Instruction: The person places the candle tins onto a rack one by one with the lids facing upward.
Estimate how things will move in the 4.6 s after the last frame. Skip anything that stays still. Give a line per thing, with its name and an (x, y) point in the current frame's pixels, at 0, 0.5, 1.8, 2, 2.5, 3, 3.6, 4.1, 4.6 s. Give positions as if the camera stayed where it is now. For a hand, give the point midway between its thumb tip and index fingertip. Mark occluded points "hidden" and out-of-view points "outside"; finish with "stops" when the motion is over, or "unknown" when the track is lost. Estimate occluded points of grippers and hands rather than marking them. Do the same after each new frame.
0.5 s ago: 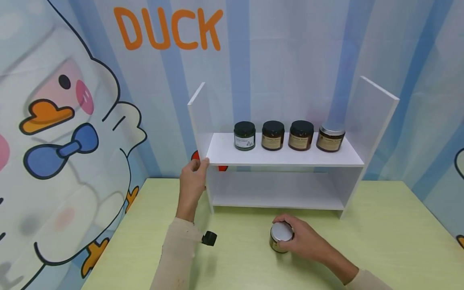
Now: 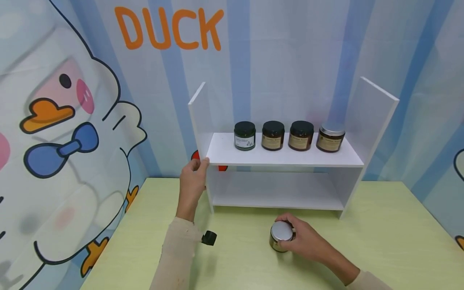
amber candle jar with silver lid: (281, 236) (282, 236) (281, 237) (281, 237) (279, 232) (279, 230) (278, 225) (280, 215) (281, 205)
right hand: (272, 225) (272, 224) (272, 224) (272, 224) (269, 221) (269, 218) (269, 213) (271, 203) (272, 195)

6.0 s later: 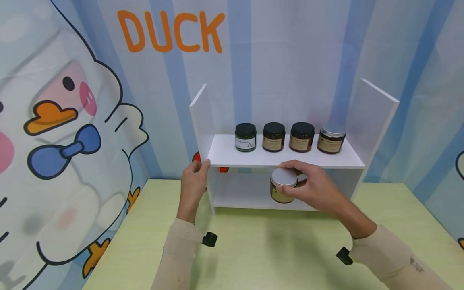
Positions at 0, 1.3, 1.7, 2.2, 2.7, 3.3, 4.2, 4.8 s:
amber candle jar with silver lid: (283, 185) (287, 166) (286, 163) (287, 159) (285, 157) (281, 154) (273, 154) (269, 153)
right hand: (274, 176) (278, 156) (277, 154) (276, 151) (275, 149) (272, 148) (266, 147) (261, 146)

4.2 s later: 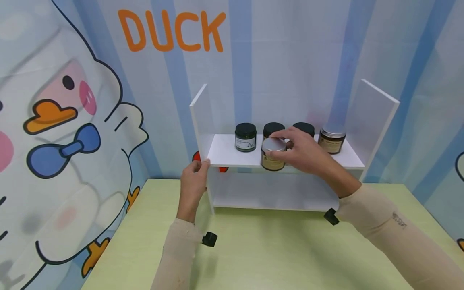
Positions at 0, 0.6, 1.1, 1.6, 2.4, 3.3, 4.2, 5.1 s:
amber candle jar with silver lid: (273, 154) (269, 153) (268, 152) (263, 153) (262, 152) (255, 151) (249, 152) (243, 151)
right hand: (266, 147) (261, 146) (258, 146) (254, 147) (252, 146) (247, 145) (240, 145) (234, 145)

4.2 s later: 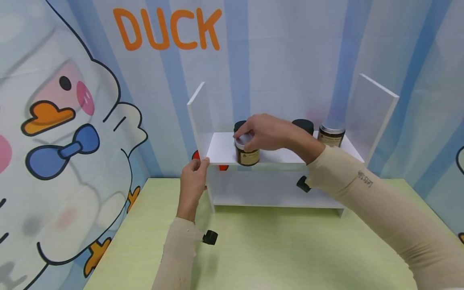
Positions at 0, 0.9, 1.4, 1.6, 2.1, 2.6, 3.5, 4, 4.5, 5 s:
amber candle jar with silver lid: (247, 150) (241, 149) (238, 149) (235, 148) (232, 148) (226, 147) (222, 147) (219, 147) (218, 146) (216, 145)
right hand: (239, 143) (232, 143) (228, 143) (226, 143) (223, 142) (218, 141) (213, 141) (211, 141) stops

